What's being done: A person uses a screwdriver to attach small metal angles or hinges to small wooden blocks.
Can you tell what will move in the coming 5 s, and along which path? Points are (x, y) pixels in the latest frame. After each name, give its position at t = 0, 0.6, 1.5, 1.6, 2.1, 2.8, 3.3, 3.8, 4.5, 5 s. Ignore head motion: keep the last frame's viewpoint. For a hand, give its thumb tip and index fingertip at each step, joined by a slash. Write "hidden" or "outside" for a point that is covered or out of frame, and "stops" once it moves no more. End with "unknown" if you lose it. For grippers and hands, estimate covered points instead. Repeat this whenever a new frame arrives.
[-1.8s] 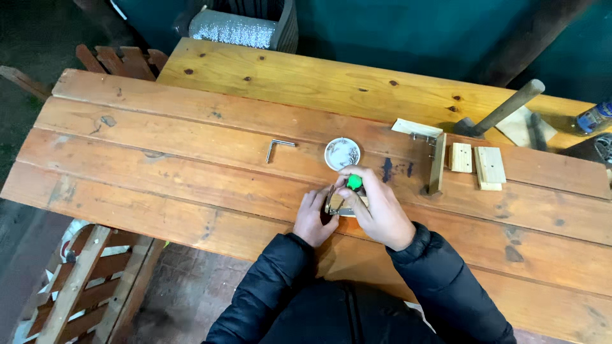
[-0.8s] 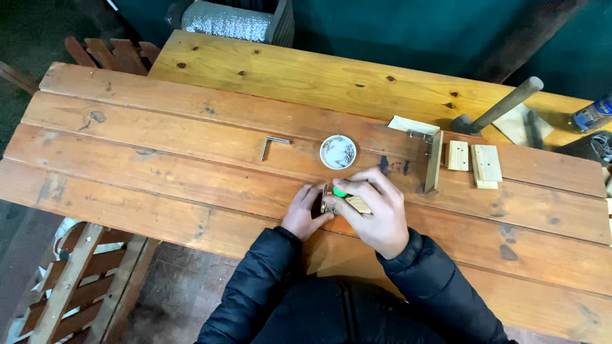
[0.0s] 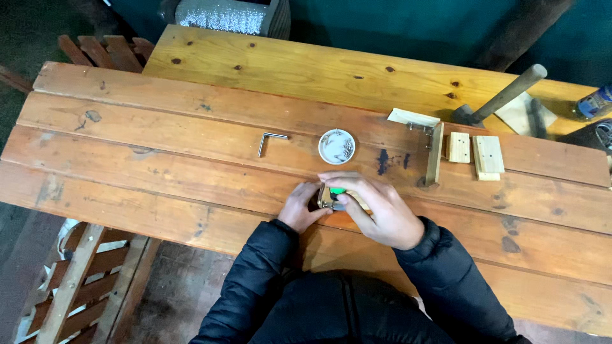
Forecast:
green-capped screwdriver: (338, 192) (338, 199) (337, 201) (337, 202) (335, 208) (345, 202) (343, 199) (351, 141) (375, 201) (468, 207)
long wooden block: (357, 199) (357, 205) (355, 196) (342, 204) (357, 197) (381, 199) (381, 197) (352, 201) (354, 202) (443, 173)
short drilled wooden block: (322, 194) (322, 194) (322, 194) (322, 194) (323, 193) (323, 192) (324, 192) (323, 193) (312, 182) (306, 178)
metal angle bracket: (330, 205) (323, 205) (323, 204) (328, 205) (324, 205) (324, 205) (326, 204) (335, 206) (324, 204) (317, 198)
left hand: (333, 211)/(324, 186) (335, 210)/(324, 185) (335, 210)/(324, 185) (334, 212)/(324, 186) (335, 210)/(324, 187) (333, 211)/(324, 184) (332, 211)/(326, 185) (333, 211)/(325, 184) (318, 194)/(316, 184) (310, 189)/(306, 181)
right hand: (338, 193)/(325, 182) (330, 197)/(326, 187) (335, 208)/(321, 200) (346, 201)/(324, 191) (331, 209)/(323, 198) (336, 205)/(344, 202) (334, 205)/(342, 200) (345, 146)/(343, 140) (364, 220)/(365, 190) (440, 207)/(465, 189)

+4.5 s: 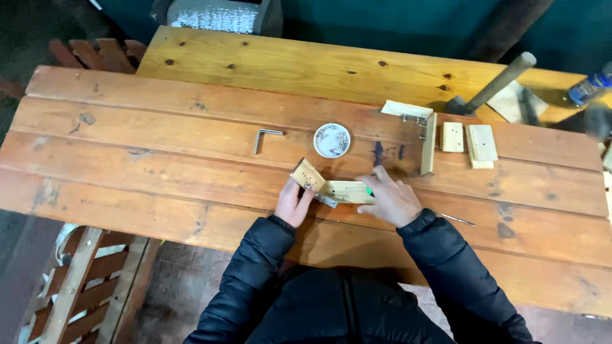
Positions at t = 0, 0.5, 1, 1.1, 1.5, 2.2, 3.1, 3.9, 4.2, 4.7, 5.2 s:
green-capped screwdriver: (371, 192) (462, 193) (532, 177) (528, 177) (506, 179) (368, 226) (402, 181) (393, 172) (394, 171) (390, 174) (381, 172)
long wooden block: (349, 192) (433, 161) (516, 159) (511, 159) (493, 162) stops
short drilled wooden block: (308, 176) (302, 172) (309, 171) (309, 172) (314, 174) (341, 224) (355, 202) stops
metal angle bracket: (320, 197) (313, 192) (311, 194) (310, 194) (312, 197) (332, 217) (344, 193) stops
left hand: (314, 187)/(312, 178) (307, 183)/(302, 175) (306, 183)/(299, 167) (304, 185)/(299, 168) (308, 184)/(305, 168) (340, 214)/(345, 207) (346, 212)/(345, 189) stops
right hand: (361, 212)/(360, 182) (434, 195)/(458, 176) (501, 176)/(528, 176) (496, 176)/(522, 177) (477, 178)/(504, 176) (355, 235)/(352, 212) (392, 189)/(392, 156) (377, 175)/(382, 148) (376, 178)/(381, 148) (374, 180)/(376, 150) (367, 178)/(374, 160)

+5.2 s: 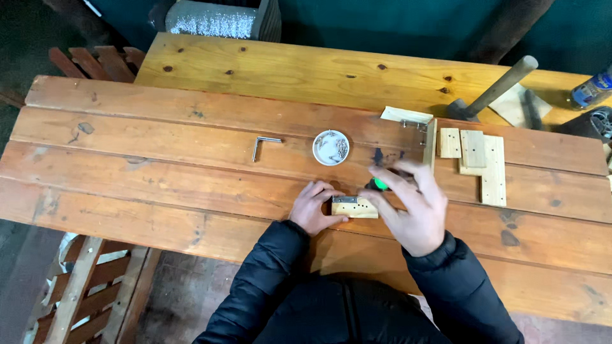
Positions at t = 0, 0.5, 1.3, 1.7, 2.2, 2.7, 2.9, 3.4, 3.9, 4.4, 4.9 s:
green-capped screwdriver: (379, 184) (380, 183) (383, 196) (379, 205) (380, 199) (380, 201) (376, 211) (397, 191) (359, 198) (345, 157) (355, 167)
left hand: (348, 219)/(343, 196) (346, 219)/(344, 198) (346, 219)/(344, 197) (346, 220)/(344, 197) (346, 219)/(343, 197) (347, 219)/(344, 197) (347, 219)/(343, 197) (346, 220)/(343, 197) (347, 219)/(333, 201) (347, 220)/(333, 203) (347, 222)/(343, 197)
right hand: (364, 191)/(371, 173) (378, 186)/(367, 171) (383, 194)/(383, 184) (378, 210)/(377, 194) (376, 201)/(374, 189) (381, 205)/(377, 190) (370, 215)/(369, 203) (394, 195)/(384, 180) (356, 203)/(361, 196) (345, 163)/(346, 158) (346, 179)/(341, 143)

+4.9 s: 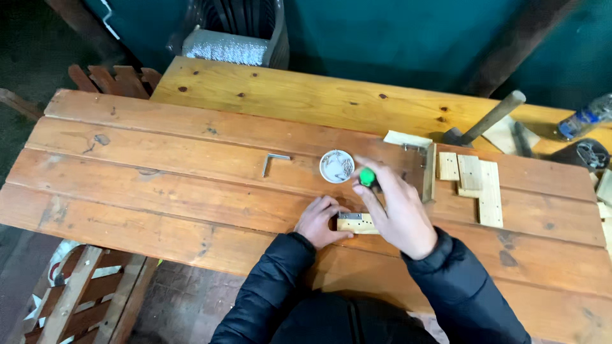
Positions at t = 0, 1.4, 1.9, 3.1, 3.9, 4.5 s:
green-capped screwdriver: (367, 178) (377, 197) (379, 207) (374, 214) stops
right hand: (359, 188)/(355, 155) (358, 204)/(367, 180) (367, 206)/(370, 200) (374, 215)/(362, 205) (372, 211)/(365, 199) (378, 218)/(367, 201)

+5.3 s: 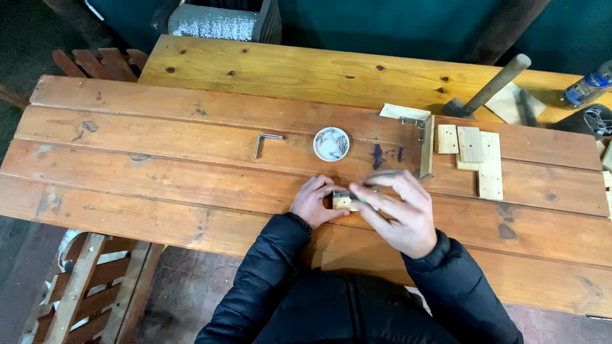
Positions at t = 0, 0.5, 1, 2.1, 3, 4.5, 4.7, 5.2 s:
green-capped screwdriver: (359, 196) (356, 197) (382, 177) (349, 177) (373, 209) (483, 192) (537, 184) (508, 172)
short drilled wooden block: (348, 202) (349, 203) (353, 202) (345, 205) (353, 200) (460, 162) (521, 158) (500, 148)
left hand: (348, 212)/(346, 190) (348, 213)/(345, 191) (346, 213)/(343, 190) (345, 213)/(332, 197) (330, 189)/(336, 182) (298, 172)/(299, 161) (331, 202)/(330, 181) (355, 210)/(353, 184)
right hand: (359, 200)/(351, 190) (363, 199)/(343, 193) (369, 173)/(368, 164) (345, 180)/(342, 169) (362, 218)/(362, 200) (455, 186)/(473, 173) (507, 177)/(531, 166) (485, 169)/(501, 160)

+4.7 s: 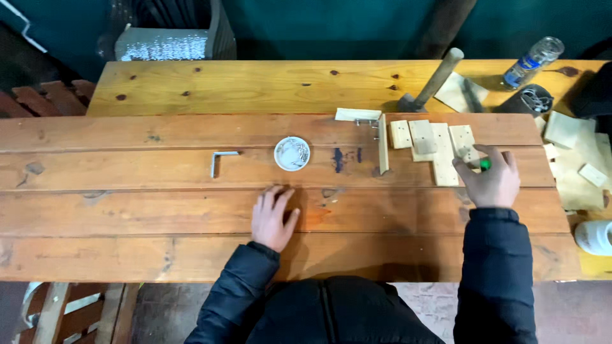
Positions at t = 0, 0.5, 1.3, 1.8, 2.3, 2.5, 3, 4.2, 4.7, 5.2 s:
green-capped screwdriver: (484, 164) (459, 156) (368, 108) (358, 120) (323, 174) (310, 184) (318, 197) (335, 178) (328, 180) (306, 188)
short drilled wooden block: (463, 143) (445, 136) (439, 139) (434, 142) stops
L-shaped wooden block assembly with bracket: (379, 128) (379, 128) (381, 140) (368, 150) (328, 205) (314, 213) (309, 211) (314, 199) (312, 199) (309, 198)
left hand: (296, 209)/(292, 189) (321, 214)/(315, 189) (320, 215)/(315, 189) (319, 216)/(313, 190) (309, 202)/(302, 185) (306, 204)/(293, 189) (290, 204)/(277, 197) (305, 207)/(288, 189) stops
right hand: (457, 161)/(476, 149) (439, 157)/(452, 146) (369, 118)/(370, 105) (356, 130)/(359, 124) (312, 189)/(307, 174) (301, 202)/(297, 189) (309, 206)/(307, 191) (324, 186)/(320, 152) (319, 189)/(314, 156) (297, 196)/(299, 179)

